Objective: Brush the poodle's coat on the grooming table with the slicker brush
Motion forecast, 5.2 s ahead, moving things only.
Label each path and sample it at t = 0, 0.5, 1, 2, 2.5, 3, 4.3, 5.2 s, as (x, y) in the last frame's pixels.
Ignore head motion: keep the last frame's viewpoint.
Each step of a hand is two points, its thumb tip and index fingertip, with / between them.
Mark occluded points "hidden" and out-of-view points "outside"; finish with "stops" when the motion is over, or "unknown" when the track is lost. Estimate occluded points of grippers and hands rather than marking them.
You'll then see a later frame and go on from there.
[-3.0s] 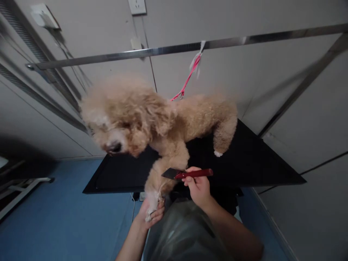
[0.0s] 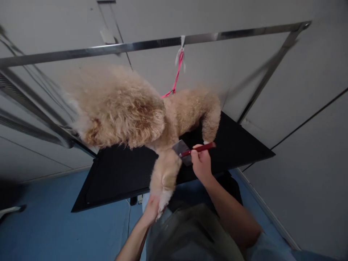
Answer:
red-handled slicker brush: (189, 152) (165, 176) (170, 171) (173, 164) (194, 141) (188, 196) (169, 165) (200, 151)
right hand: (187, 155)/(187, 154) (174, 160)/(175, 161) (175, 160)/(175, 159) (179, 162)/(178, 161) (190, 146)/(190, 146) (184, 176)/(183, 179) (173, 160)/(172, 158) (190, 157)/(190, 156)

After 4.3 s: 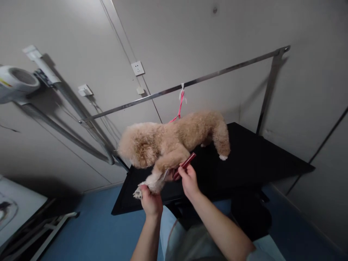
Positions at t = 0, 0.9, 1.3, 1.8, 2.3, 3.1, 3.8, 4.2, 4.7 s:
red-handled slicker brush: (178, 172) (200, 159) (191, 163) (192, 160) (174, 174) (196, 161) (194, 170) (195, 170) (239, 164)
apricot poodle: hidden (176, 138) (176, 137) (181, 135) (185, 134) (186, 133) (192, 128) (199, 129) (221, 125)
right hand: (181, 168)/(182, 167) (192, 164)/(193, 163) (188, 161)/(189, 161) (188, 163)/(189, 163) (187, 165)/(189, 165) (195, 161)/(196, 161) (191, 174)/(185, 172) (194, 173)/(186, 171) (220, 169)/(213, 163)

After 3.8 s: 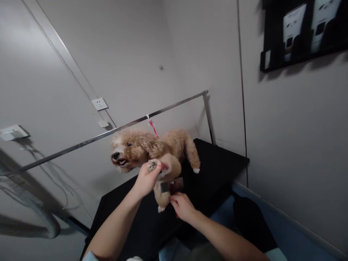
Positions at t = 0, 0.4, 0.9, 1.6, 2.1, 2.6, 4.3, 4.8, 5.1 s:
red-handled slicker brush: (172, 191) (173, 191) (203, 171) (228, 165) (234, 155) (213, 172) (218, 154) (197, 161) (191, 153)
apricot poodle: (160, 151) (166, 150) (178, 144) (191, 136) (190, 137) (187, 139) hidden (167, 153) (160, 150)
left hand: (162, 161)/(165, 170) (173, 161)/(172, 171) (221, 151)/(215, 161) (276, 134)/(263, 144) (266, 140)/(253, 147) (251, 141)/(245, 143) unknown
right hand: (171, 197)/(165, 197) (173, 195)/(165, 196) (192, 181)/(185, 177) (224, 171)/(217, 167) (226, 165)/(220, 163) (210, 168)/(205, 167) (205, 162)/(200, 159) (193, 166)/(189, 165) (188, 166)/(183, 165)

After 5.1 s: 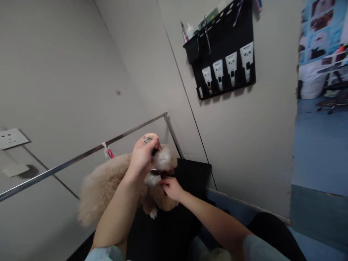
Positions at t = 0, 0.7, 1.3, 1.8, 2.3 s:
red-handled slicker brush: (163, 176) (153, 176) (134, 224) (147, 232) (155, 206)
apricot poodle: (125, 187) (121, 182) (107, 207) (109, 201) (116, 197)
left hand: (159, 139)/(156, 141) (126, 149)/(122, 155) (75, 227)/(76, 236) outside outside
right hand: (162, 193)/(157, 194) (151, 190)/(143, 192) (148, 236)/(139, 245) (150, 242)/(142, 252) (156, 211)/(151, 216)

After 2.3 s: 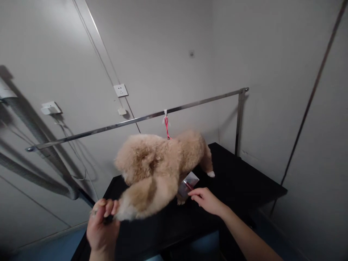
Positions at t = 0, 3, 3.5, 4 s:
red-handled slicker brush: (190, 186) (166, 202) (189, 154) (188, 170)
apricot poodle: (163, 161) hidden hidden (178, 167)
right hand: (189, 191)/(184, 191) (164, 199)/(164, 204) (184, 166)/(183, 170) (188, 172)/(187, 175)

